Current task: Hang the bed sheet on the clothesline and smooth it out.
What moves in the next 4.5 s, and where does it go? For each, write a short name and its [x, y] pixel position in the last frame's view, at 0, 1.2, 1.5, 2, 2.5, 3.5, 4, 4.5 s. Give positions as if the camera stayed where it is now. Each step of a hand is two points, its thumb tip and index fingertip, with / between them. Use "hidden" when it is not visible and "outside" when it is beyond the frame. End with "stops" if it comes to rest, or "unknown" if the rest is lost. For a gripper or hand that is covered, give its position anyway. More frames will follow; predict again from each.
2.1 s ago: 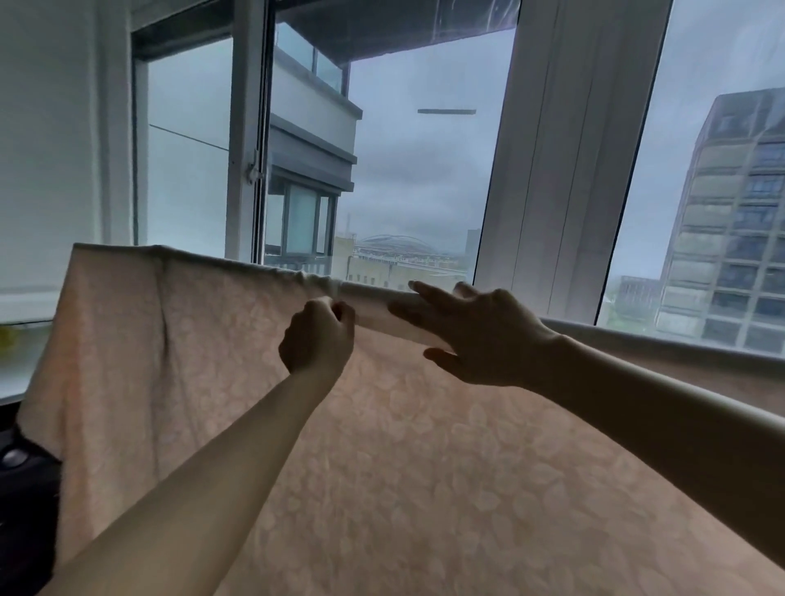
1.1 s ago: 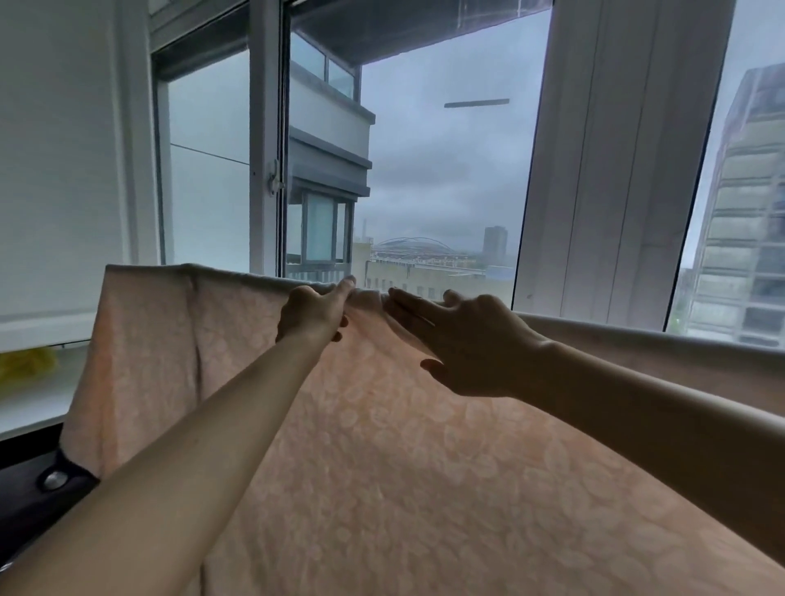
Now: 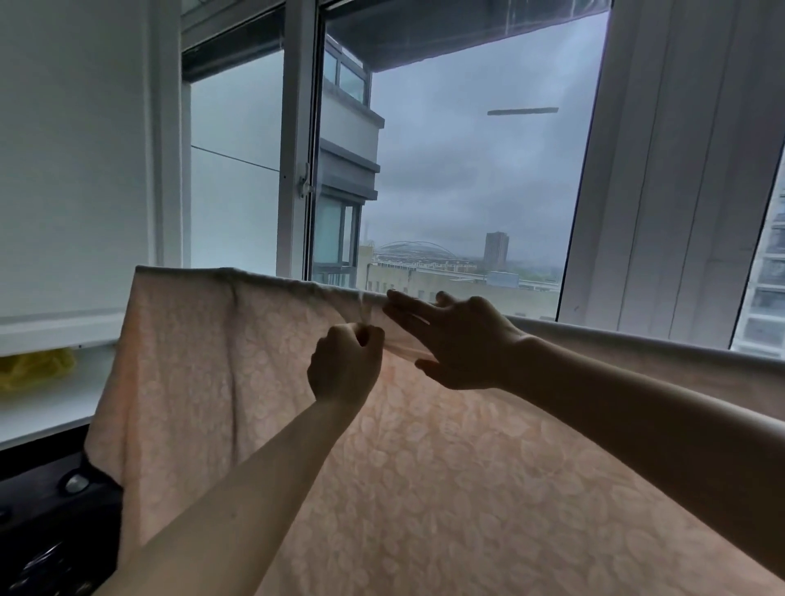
pink leaf-patterned bed sheet: [423, 455] [385, 441] [367, 437] [349, 437] [345, 421] [303, 413] [284, 408] [286, 401]
left hand: [374, 323]/[378, 351] [314, 310]/[314, 336] [310, 281]/[311, 304] [298, 277]/[301, 298] [303, 282]/[307, 312] [248, 287]/[246, 315] [254, 290]/[252, 319] [255, 259]/[242, 288]
right hand: [405, 356]/[379, 294] [373, 349]/[346, 292] [368, 347]/[342, 293] [362, 349]/[337, 297] [345, 339]/[315, 286] [334, 337]/[306, 297] [296, 322]/[265, 284] [293, 316]/[256, 278]

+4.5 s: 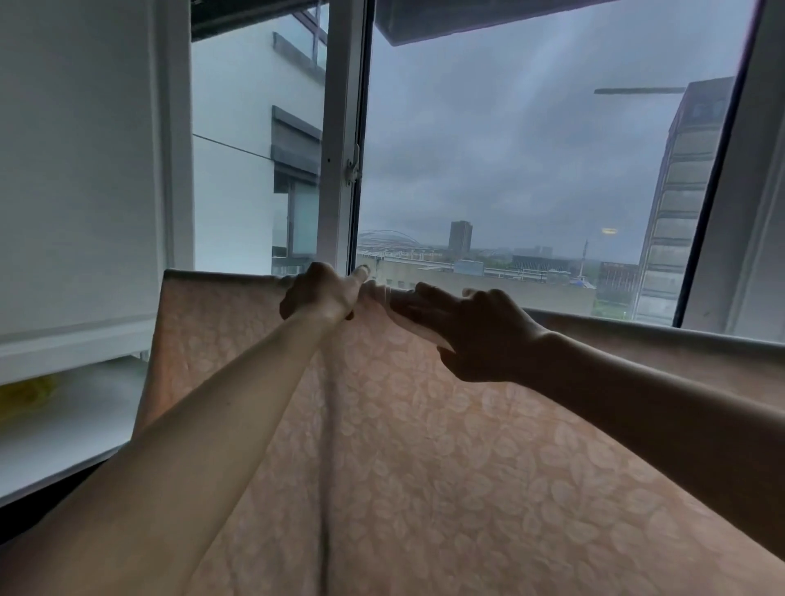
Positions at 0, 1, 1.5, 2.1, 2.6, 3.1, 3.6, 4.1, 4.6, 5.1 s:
pink leaf-patterned bed sheet: [442, 449] [415, 444] [403, 416] [390, 414] [358, 414] [346, 406] [347, 400] [335, 391] [327, 390] [298, 381]
left hand: [365, 263]/[344, 300] [325, 306]/[324, 340] [310, 287]/[310, 314] [293, 268]/[291, 295] [254, 306]/[248, 339] [262, 299]/[255, 331] [271, 261]/[244, 281] [217, 295]/[215, 318] [219, 287]/[215, 310] [208, 274]/[198, 299]
right hand: [440, 338]/[393, 291] [399, 342]/[361, 286] [365, 327]/[329, 282] [372, 331]/[343, 285] [342, 342]/[315, 290] [305, 327]/[286, 282] [315, 327]/[293, 285] [300, 327]/[274, 283] [277, 320]/[246, 278] [251, 310]/[215, 275]

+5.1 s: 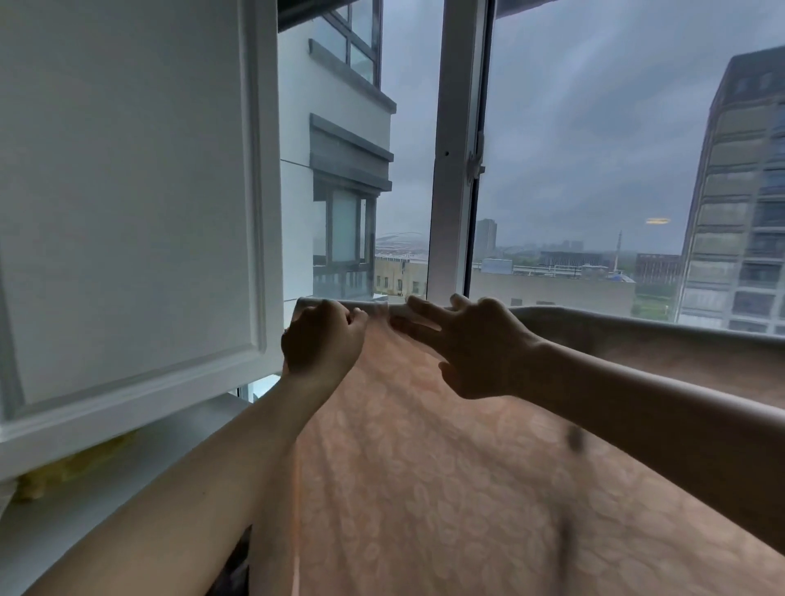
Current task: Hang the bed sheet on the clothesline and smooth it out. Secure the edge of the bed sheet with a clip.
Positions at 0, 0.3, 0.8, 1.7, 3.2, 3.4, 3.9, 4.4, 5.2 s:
pink leaf-patterned bed sheet: [515, 461] [500, 452] [470, 453] [429, 428] [399, 428] [377, 412] [385, 433] [370, 450] [370, 450]
left hand: [355, 305]/[345, 339] [365, 286]/[346, 321] [305, 323]/[301, 348] [291, 282]/[287, 311] [295, 318]/[297, 322] [266, 285]/[271, 287] [290, 322]/[294, 328] [239, 404]/[240, 398] outside
right hand: [427, 355]/[381, 310] [418, 357]/[379, 312] [400, 359]/[364, 309] [352, 348]/[317, 308] [335, 313]/[329, 299] [332, 289]/[327, 276] [311, 307]/[319, 300] [270, 370]/[257, 342] outside

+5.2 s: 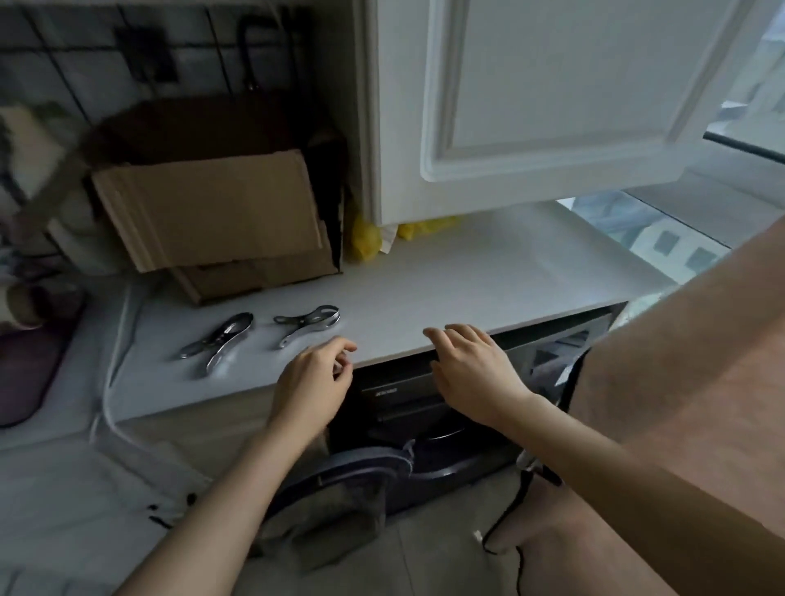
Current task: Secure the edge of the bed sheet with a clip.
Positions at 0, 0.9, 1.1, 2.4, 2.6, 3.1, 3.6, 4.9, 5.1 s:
metal spring clip: [221, 342] [221, 342] [221, 342] [321, 305] [347, 316] [445, 378] [666, 558] hidden hidden
metal spring clip: [307, 323] [307, 323] [307, 323] [396, 310] [418, 335] [505, 435] outside hidden hidden
left hand: [349, 363]/[357, 349] [225, 369]/[187, 339] [223, 365]/[176, 345] [340, 320]/[311, 268] [364, 342]/[346, 283] [452, 420]/[454, 349] outside/[701, 513] unknown
right hand: [437, 367]/[431, 336] [305, 331]/[312, 290] [305, 330]/[305, 301] [382, 312]/[389, 300] [400, 323]/[415, 321] [470, 429]/[508, 416] outside unknown

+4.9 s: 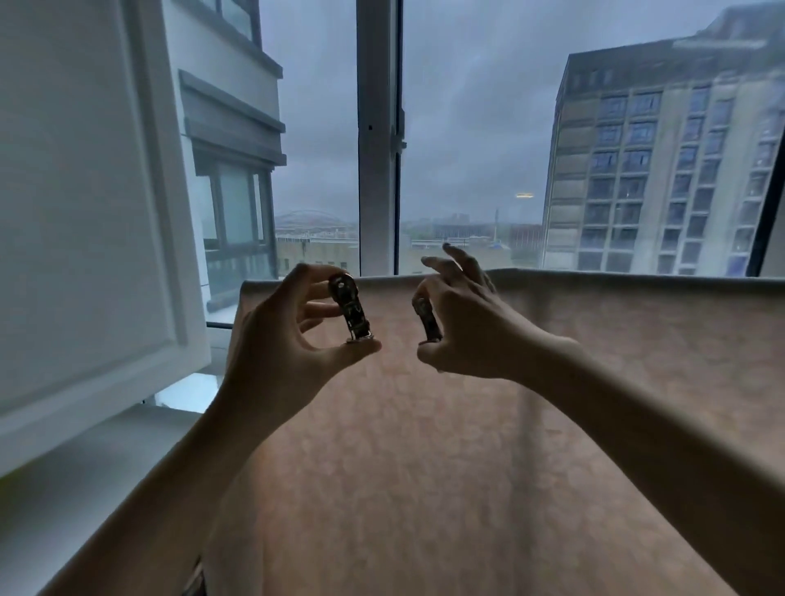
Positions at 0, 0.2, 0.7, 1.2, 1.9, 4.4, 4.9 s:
metal spring clip: [351, 307] [353, 291] [364, 260] [364, 259] hidden hidden hidden
metal spring clip: [427, 317] [429, 324] [439, 333] [442, 340] [448, 329] outside outside
left hand: [390, 348]/[352, 273] [389, 325]/[356, 257] [376, 280]/[360, 236] [366, 267]/[364, 222] [386, 287]/[408, 233] unknown
right hand: [424, 345]/[426, 314] [421, 343]/[428, 313] [431, 359]/[434, 321] [431, 361]/[436, 326] [443, 354]/[449, 323] outside outside

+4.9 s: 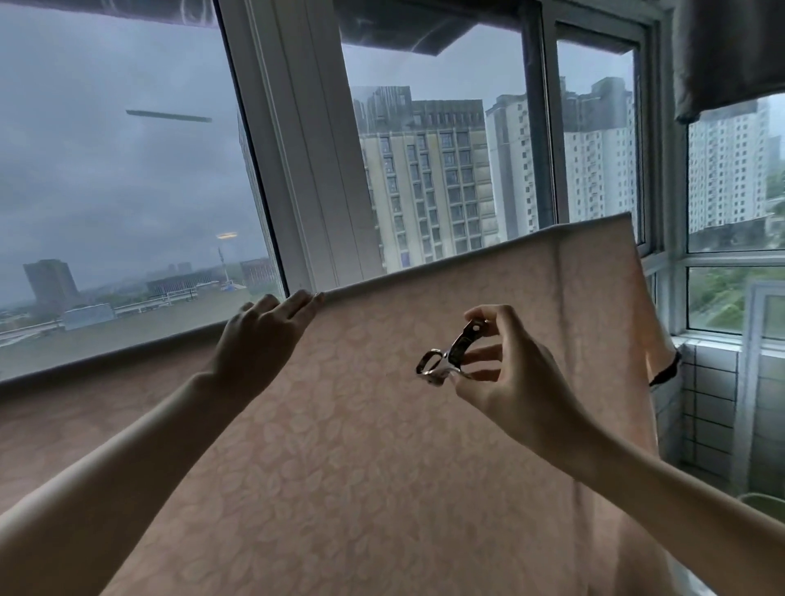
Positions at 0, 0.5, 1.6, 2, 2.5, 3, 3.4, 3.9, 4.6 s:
metal spring clip: [448, 355] [490, 318] [583, 255] [605, 235] [622, 213] [604, 209] [589, 216] stops
right hand: [443, 377]/[461, 319] [483, 331]/[498, 282] [579, 263]/[592, 229] [607, 242]/[615, 208] [626, 219]/[629, 185] [616, 209]/[610, 181] [600, 215]/[589, 187] [600, 214]/[587, 184] [540, 253]/[526, 231]

